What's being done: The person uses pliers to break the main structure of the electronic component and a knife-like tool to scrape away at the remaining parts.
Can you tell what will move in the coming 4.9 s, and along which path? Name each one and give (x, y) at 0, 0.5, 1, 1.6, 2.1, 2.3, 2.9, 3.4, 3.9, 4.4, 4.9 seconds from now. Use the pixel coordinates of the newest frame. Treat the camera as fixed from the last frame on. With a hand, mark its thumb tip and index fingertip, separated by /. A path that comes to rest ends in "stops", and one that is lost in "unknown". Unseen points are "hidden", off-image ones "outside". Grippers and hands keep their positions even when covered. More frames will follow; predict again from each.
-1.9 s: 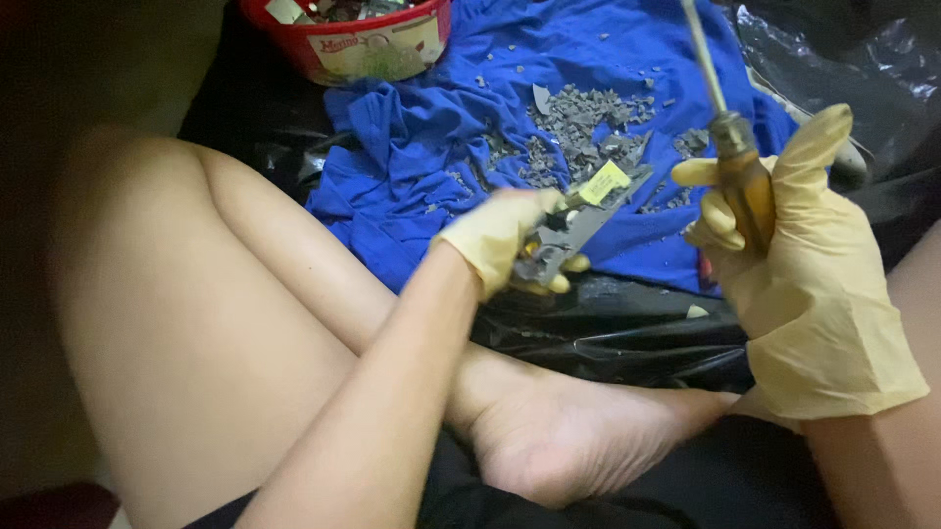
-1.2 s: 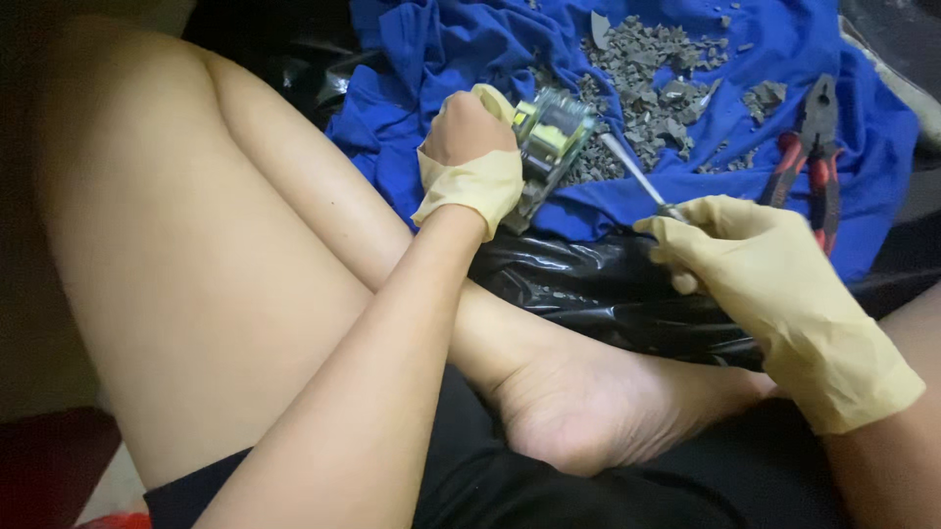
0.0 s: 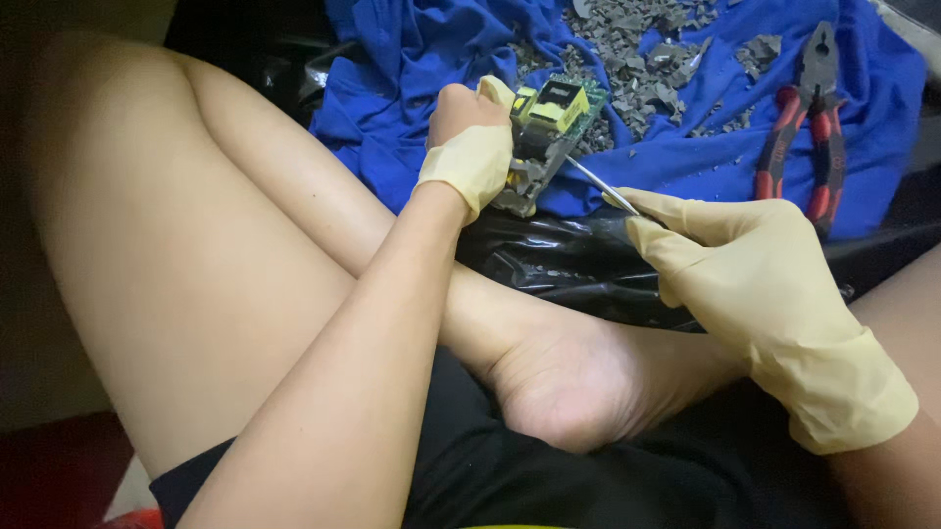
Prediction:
green circuit board with yellow transformers: (547, 141) (551, 146) (562, 164) (547, 143) (528, 128) (522, 120) (509, 120) (516, 121) (529, 118) (529, 91) (530, 73)
flathead screwdriver with amber handle: (635, 213) (623, 213) (681, 168) (688, 185) stops
pliers with red and black handles: (810, 118) (810, 118) (810, 118) (810, 118) (835, 128) (855, 99) (670, 148) (657, 152) (667, 163) (653, 171) (667, 132)
left hand: (498, 121)/(500, 143) (494, 116)/(495, 131) (489, 118)/(490, 134) (478, 118)/(485, 138) (465, 114)/(475, 135) (456, 106)/(480, 123) (447, 85)/(448, 116) (454, 84)/(447, 107) (462, 77)/(462, 99) (468, 62)/(483, 110) (470, 80)/(495, 114)
right hand: (639, 235)/(615, 207) (623, 231)/(602, 196) (679, 163)/(647, 165) (768, 129)/(842, 160) (790, 192)/(825, 189) (805, 169)/(798, 199) (667, 192)/(727, 182) (659, 181)/(713, 164) (663, 200)/(725, 210) (606, 194)/(626, 285) (636, 165)/(653, 282)

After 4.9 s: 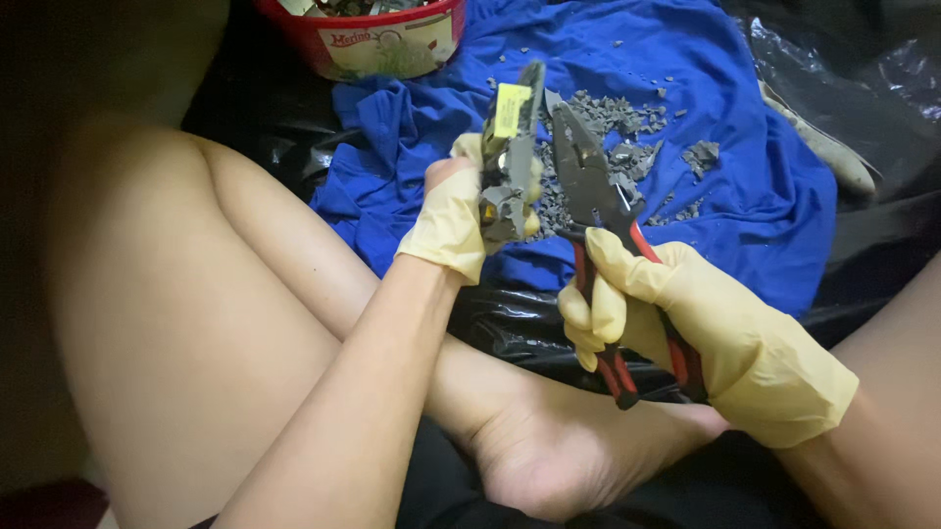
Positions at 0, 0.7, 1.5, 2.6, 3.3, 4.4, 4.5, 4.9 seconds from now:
green circuit board with yellow transformers: (512, 153) (492, 187) (485, 186) (493, 186) (519, 195) (534, 222) stops
flathead screwdriver with amber handle: (628, 206) (628, 206) (628, 206) (628, 206) (597, 264) (591, 283) (586, 280) (590, 274)
pliers with red and black handles: (610, 238) (491, 48) (628, 132) (739, 224) stops
left hand: (459, 157)/(480, 185) (436, 181)/(462, 213) (435, 187)/(460, 211) (442, 182)/(464, 203) (456, 179)/(468, 198) (486, 186)/(492, 199) (482, 193)/(485, 195) (477, 191)/(474, 192)
right hand: (598, 244)/(615, 343) (488, 91)/(529, 121) (614, 164)/(656, 215) (665, 233)/(684, 264) (604, 275)/(583, 243) (599, 298)/(588, 272) (601, 295)/(593, 262) (613, 292)/(603, 253)

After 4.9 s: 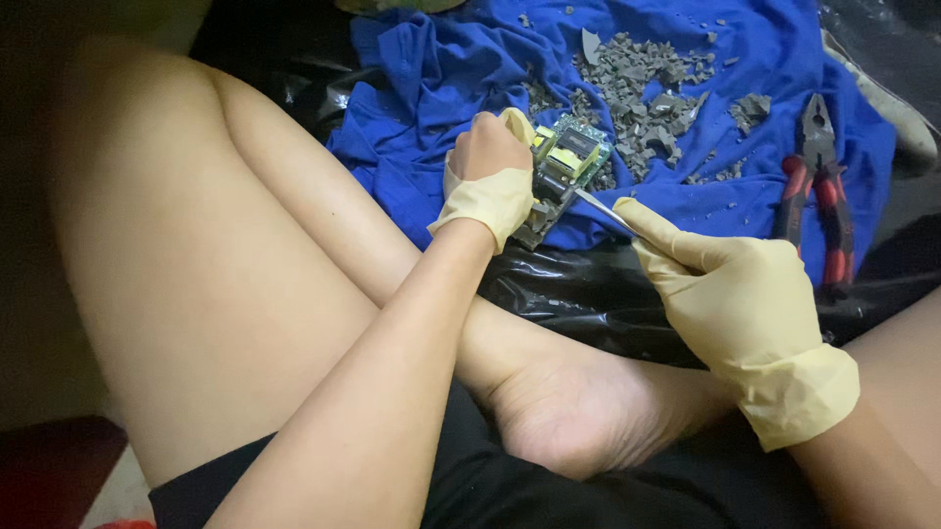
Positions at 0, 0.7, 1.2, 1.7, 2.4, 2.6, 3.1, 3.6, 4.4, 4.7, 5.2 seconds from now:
green circuit board with yellow transformers: (560, 178) (566, 182) (565, 183) (565, 184) (556, 182) (556, 182) (574, 192) (556, 165) (603, 164) (609, 165) (621, 150)
flathead screwdriver with amber handle: (635, 234) (633, 253) (633, 246) (628, 246) (620, 240) (618, 240) (575, 207) (632, 186) (663, 168) (747, 121) (581, 152)
left hand: (504, 144)/(499, 146) (521, 149)/(513, 153) (523, 147)/(512, 151) (521, 155)/(521, 154) (512, 158)/(514, 154) (512, 160)/(513, 155) (524, 158)/(521, 175) (489, 147)/(498, 154) (537, 113)/(527, 148) (543, 102)/(531, 147) (519, 137)/(523, 150)
right hand: (651, 256)/(642, 213) (625, 267)/(619, 244) (637, 261)/(621, 239) (631, 269)/(625, 242) (630, 267)/(626, 224) (629, 266)/(623, 222) (565, 226)/(577, 205) (639, 186)/(617, 175) (670, 169)/(635, 192) (745, 128)/(685, 174) (572, 171)/(577, 231)

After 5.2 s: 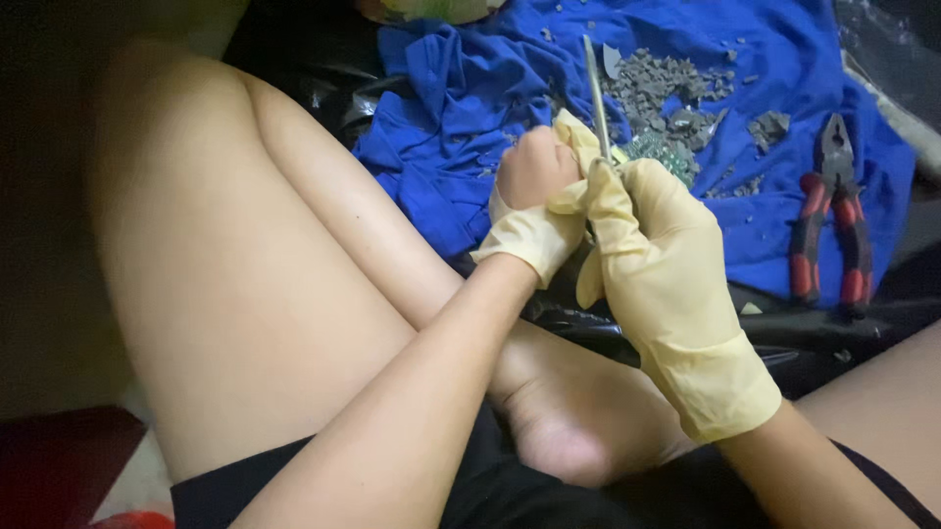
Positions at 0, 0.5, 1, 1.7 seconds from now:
green circuit board with yellow transformers: (640, 159) (605, 165) (573, 171) (555, 173)
flathead screwdriver with amber handle: (607, 159) (623, 144) (761, 215) (723, 244)
left hand: (538, 143)/(541, 157) (545, 159)/(548, 169) (497, 156)/(502, 163) (484, 154)/(491, 161)
right hand: (597, 177)/(600, 237) (631, 144)/(584, 198) (736, 223)/(744, 251) (704, 262)/(731, 272)

